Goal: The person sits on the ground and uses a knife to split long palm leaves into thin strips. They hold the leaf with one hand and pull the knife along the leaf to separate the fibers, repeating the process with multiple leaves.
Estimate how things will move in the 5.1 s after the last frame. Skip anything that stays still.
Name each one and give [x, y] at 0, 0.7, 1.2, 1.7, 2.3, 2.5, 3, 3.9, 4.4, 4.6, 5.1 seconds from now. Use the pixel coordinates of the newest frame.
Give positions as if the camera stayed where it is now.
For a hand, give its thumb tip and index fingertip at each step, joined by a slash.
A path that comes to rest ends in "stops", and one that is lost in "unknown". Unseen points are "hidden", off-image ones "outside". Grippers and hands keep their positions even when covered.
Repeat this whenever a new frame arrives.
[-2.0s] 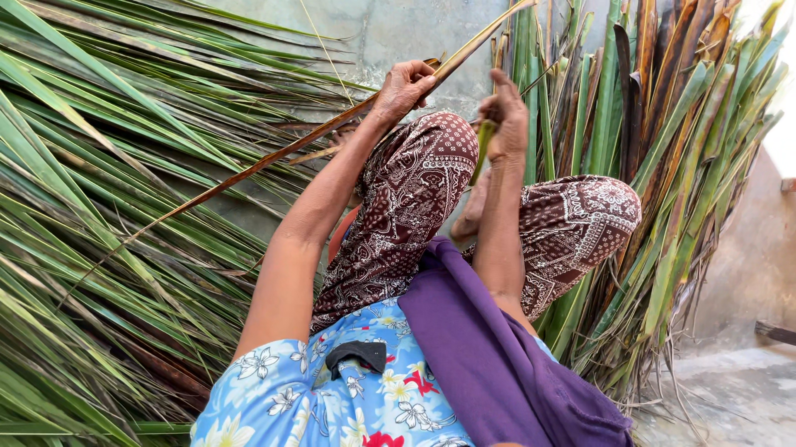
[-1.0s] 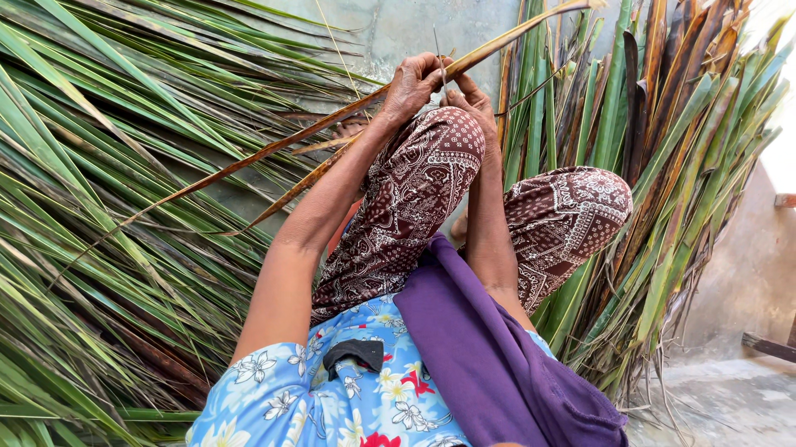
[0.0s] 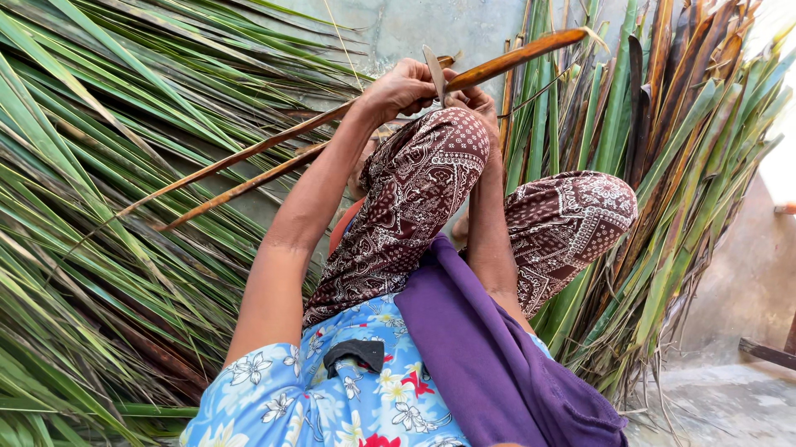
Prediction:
knife with yellow-green handle: [438, 82] [472, 73] [471, 74] [494, 77] [496, 86] [503, 82] [445, 82] [493, 77] [486, 70] [537, 90] [441, 80]
brown palm leaf with thin midrib: [450, 84] [437, 102] [419, 108] [411, 114] [383, 92] [411, 70] [463, 71] [416, 107] [414, 104] [388, 93] [456, 71]
left hand: [446, 91]/[455, 85] [421, 105]/[419, 110] [402, 114]/[394, 113] [391, 120]/[386, 121] [370, 100]/[369, 103] [406, 82]/[400, 87] [443, 86]/[462, 75] [383, 127]/[378, 131] [388, 122]/[382, 128] [364, 116]/[360, 121] [444, 80]/[457, 76]
right hand: [445, 100]/[447, 73] [476, 96]/[488, 80] [468, 92]/[473, 79] [487, 88]/[489, 92] [487, 102]/[489, 104] [492, 97]/[495, 81] [448, 98]/[451, 71] [490, 87]/[503, 69] [484, 84]/[498, 70] [541, 83]/[555, 75] [441, 100]/[445, 67]

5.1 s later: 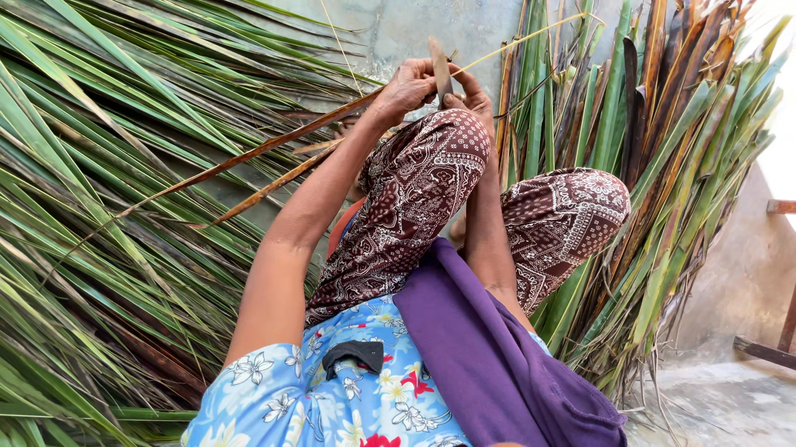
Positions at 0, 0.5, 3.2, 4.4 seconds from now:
knife with yellow-green handle: [443, 79] [445, 80] [474, 94] [461, 67]
brown palm leaf with thin midrib: hidden hidden [389, 1] [520, 38]
left hand: [445, 80]/[458, 75] [439, 96]/[441, 98] outside [426, 81]/[425, 85]
right hand: [443, 99]/[447, 67] [447, 100]/[450, 79] [485, 80]/[486, 45] [461, 83]/[471, 59]

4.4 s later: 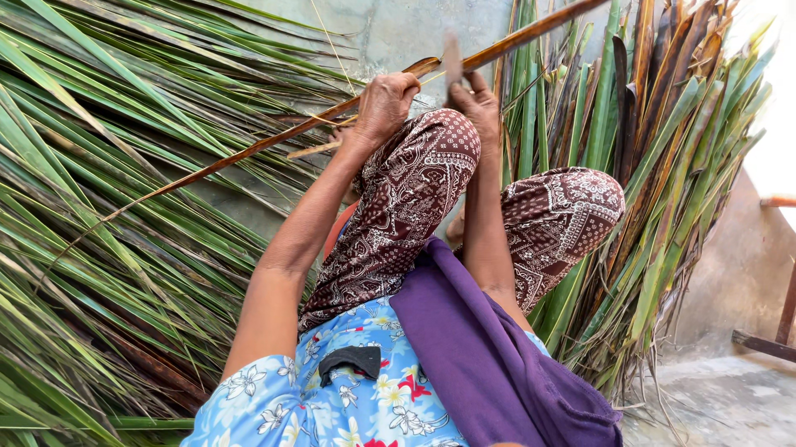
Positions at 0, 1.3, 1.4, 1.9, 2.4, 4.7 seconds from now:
knife with yellow-green handle: [453, 72] [443, 80] [438, 82] [459, 80] [467, 83] [529, 113]
brown palm leaf with thin midrib: [510, 42] [461, 75] [460, 75] [426, 99] [379, 123] [97, 96]
left hand: [418, 86]/[417, 91] [368, 131]/[366, 135] [359, 133]/[363, 136] [296, 143]/[299, 144] [216, 169]/[221, 171] [65, 127]/[79, 132]
right hand: [453, 87]/[462, 64] [445, 103]/[451, 84] [442, 105]/[450, 84] [458, 103]/[468, 88] [463, 105]/[475, 89] [537, 105]/[550, 100]

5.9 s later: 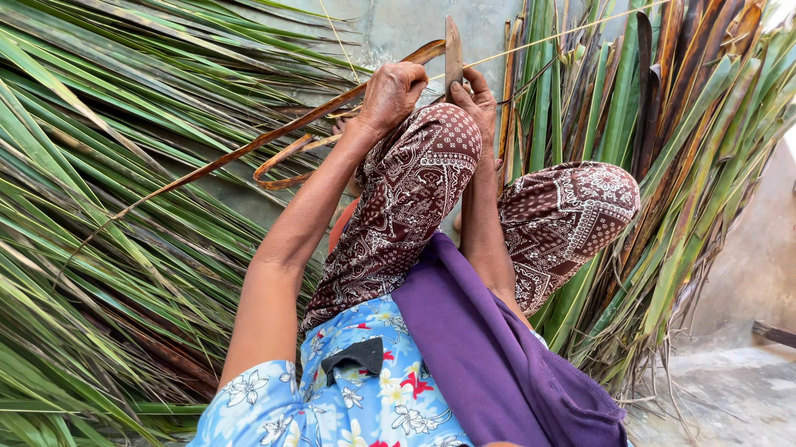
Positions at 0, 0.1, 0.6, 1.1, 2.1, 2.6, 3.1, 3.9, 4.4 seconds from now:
knife with yellow-green handle: [454, 67] [455, 68] [465, 66] [462, 70] [494, 77] [509, 86] [514, 90] [446, 76] [451, 74]
brown palm leaf with thin midrib: [516, 48] [515, 50] [501, 57] [461, 77] [269, 145] hidden hidden [476, 58] [484, 64]
left hand: [424, 83]/[421, 87] [423, 83]/[419, 89] [414, 91]/[414, 97] [342, 122]/[344, 125] [114, 206]/[115, 203] unknown
right hand: [453, 88]/[460, 68] [453, 88]/[459, 68] [463, 88]/[473, 68] [462, 91]/[472, 71] [489, 91]/[498, 78] [505, 90]/[513, 80] [513, 90]/[517, 85] [446, 97]/[455, 82] [452, 96]/[459, 74]

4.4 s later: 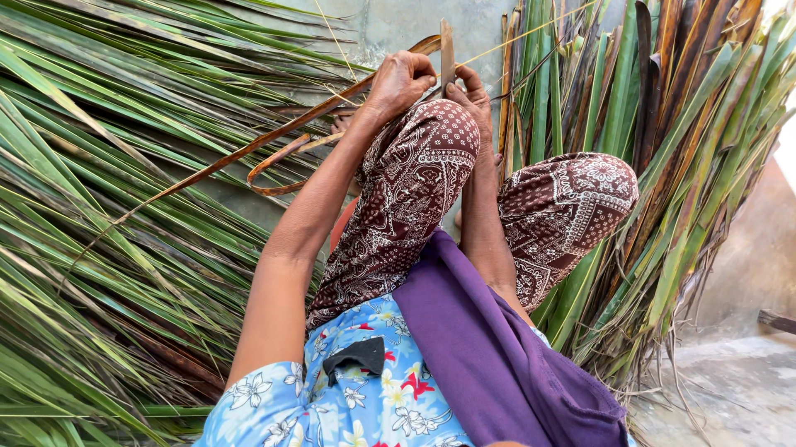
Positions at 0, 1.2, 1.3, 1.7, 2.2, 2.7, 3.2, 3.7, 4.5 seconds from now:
knife with yellow-green handle: [446, 67] [465, 62] [445, 69] [452, 69] [450, 69] [484, 64] [479, 65] [480, 66] [497, 67]
brown palm leaf with thin midrib: [479, 56] [451, 78] [457, 71] [471, 73] [470, 67] [448, 85] [394, 110] [366, 123] [284, 169]
left hand: [430, 80]/[433, 83] [368, 121]/[367, 130] [390, 112]/[389, 121] [416, 103]/[419, 112] [425, 92]/[425, 98] [388, 114]/[382, 122] [308, 149]/[311, 156] [254, 174]/[259, 182] [129, 252]/[142, 256]
right hand: [448, 89]/[454, 67] [463, 85]/[472, 66] [447, 91]/[455, 71] [452, 89]/[455, 78] [453, 88]/[460, 72] [481, 80]/[489, 69] [477, 81]/[486, 70] [479, 82]/[486, 71] [492, 80]/[493, 69]

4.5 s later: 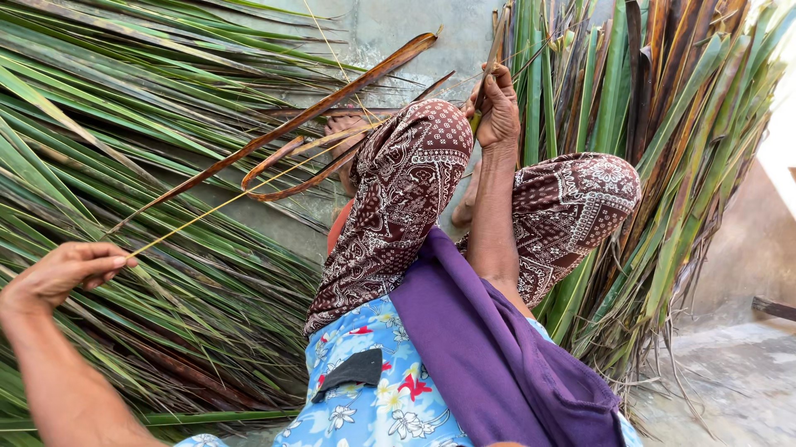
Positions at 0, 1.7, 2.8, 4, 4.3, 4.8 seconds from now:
knife with yellow-green handle: [490, 65] [483, 86] [442, 62] [468, 55] [443, 54] [447, 59]
brown palm leaf with thin midrib: [280, 174] hidden [468, 48] [464, 55] stops
left hand: [125, 263]/[138, 266] outside [408, 76]/[402, 86] [387, 76]/[398, 78] [407, 79]/[405, 87] [402, 85]/[402, 90]
right hand: [485, 78]/[486, 67] [481, 89]/[496, 71] [444, 84]/[450, 59] [465, 71]/[471, 50] [445, 81]/[450, 58] [449, 82]/[455, 62]

